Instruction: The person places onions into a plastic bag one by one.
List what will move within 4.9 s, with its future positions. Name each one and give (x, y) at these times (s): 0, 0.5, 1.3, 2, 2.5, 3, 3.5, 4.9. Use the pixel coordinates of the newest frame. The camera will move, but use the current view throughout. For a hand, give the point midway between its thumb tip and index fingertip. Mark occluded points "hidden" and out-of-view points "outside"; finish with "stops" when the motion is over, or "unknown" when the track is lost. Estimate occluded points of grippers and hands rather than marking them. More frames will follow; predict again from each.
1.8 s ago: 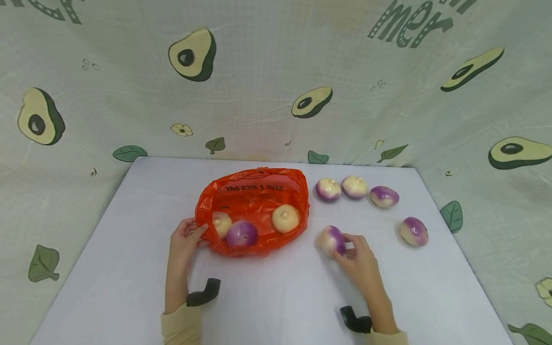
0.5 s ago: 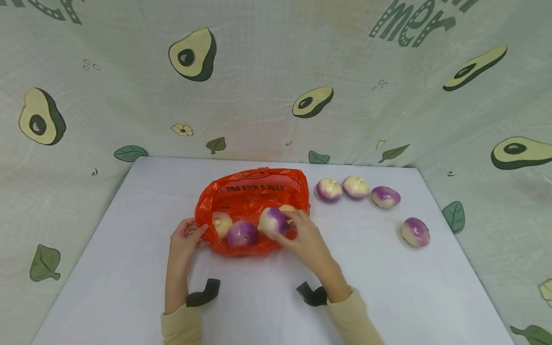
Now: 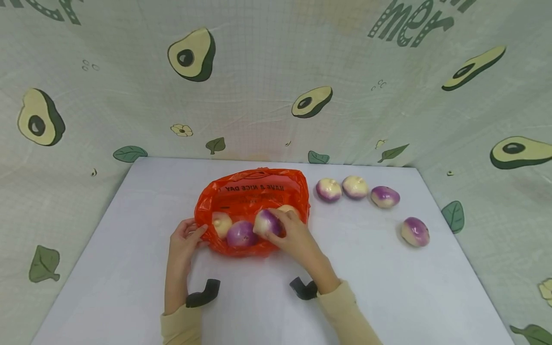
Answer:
right hand: (267, 225) (267, 225) (266, 228) (312, 226) (364, 229) (405, 239) (432, 237) (425, 231)

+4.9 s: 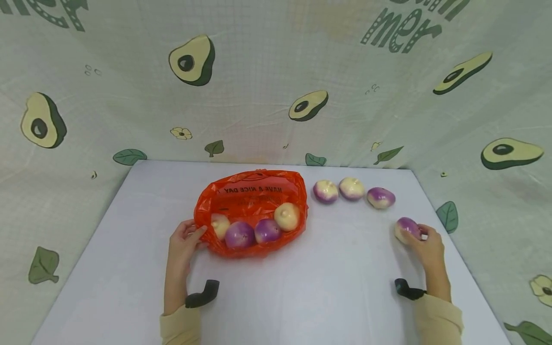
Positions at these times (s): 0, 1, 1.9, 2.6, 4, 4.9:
purple and white onion: (407, 231) (383, 234) (361, 241) (343, 238) (289, 197) (280, 197)
right hand: (420, 231) (391, 235) (367, 240) (349, 238) (291, 199) (281, 199)

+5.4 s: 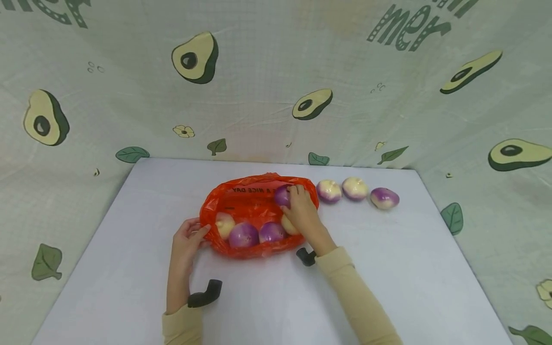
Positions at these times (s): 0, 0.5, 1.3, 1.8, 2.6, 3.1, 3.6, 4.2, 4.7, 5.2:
purple and white onion: (329, 192) (329, 192) (329, 192) (329, 192) (328, 191) (325, 189) (326, 188) (327, 193) (330, 206) (332, 215)
right hand: (286, 199) (294, 204) (312, 195) (336, 191) (329, 190) (324, 189) (325, 188) (328, 195) (332, 209) (336, 217)

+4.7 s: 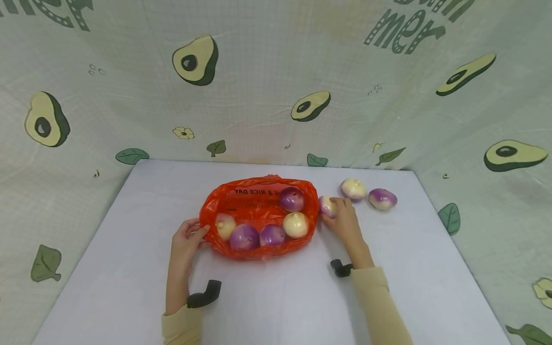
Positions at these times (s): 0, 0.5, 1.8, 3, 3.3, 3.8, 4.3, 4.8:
purple and white onion: (329, 207) (331, 215) (305, 206) (272, 210) stops
right hand: (330, 210) (335, 218) (309, 213) (272, 215) (272, 216) (274, 214) (299, 207) (337, 202)

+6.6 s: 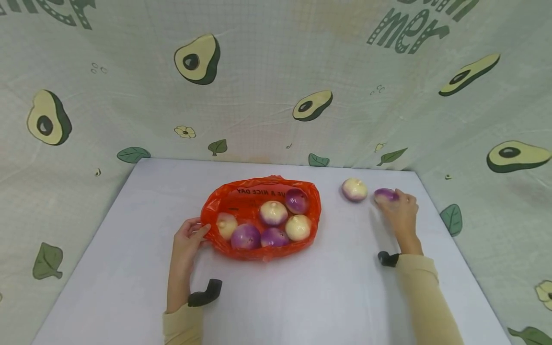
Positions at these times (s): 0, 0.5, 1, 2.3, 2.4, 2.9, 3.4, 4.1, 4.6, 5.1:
flat purple and white onion: (386, 198) (381, 194) (380, 194) (361, 225) (361, 226) (360, 232) (354, 228) (304, 228) (276, 225) (263, 219)
right hand: (394, 196) (387, 191) (384, 192) (365, 225) (365, 226) (364, 233) (358, 229) (307, 229) (273, 224) (261, 220)

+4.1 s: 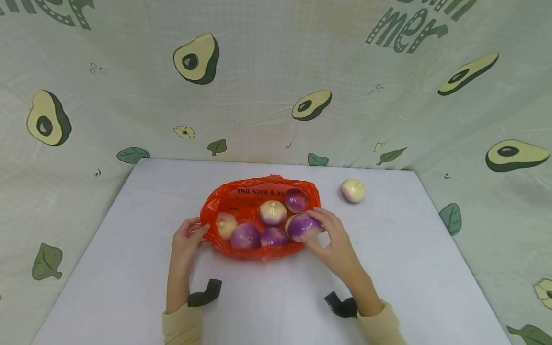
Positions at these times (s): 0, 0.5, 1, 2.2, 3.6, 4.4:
flat purple and white onion: (304, 227) (276, 224) (263, 219) (245, 215) stops
right hand: (306, 228) (273, 223) (260, 219) (243, 221) (337, 194) (361, 191)

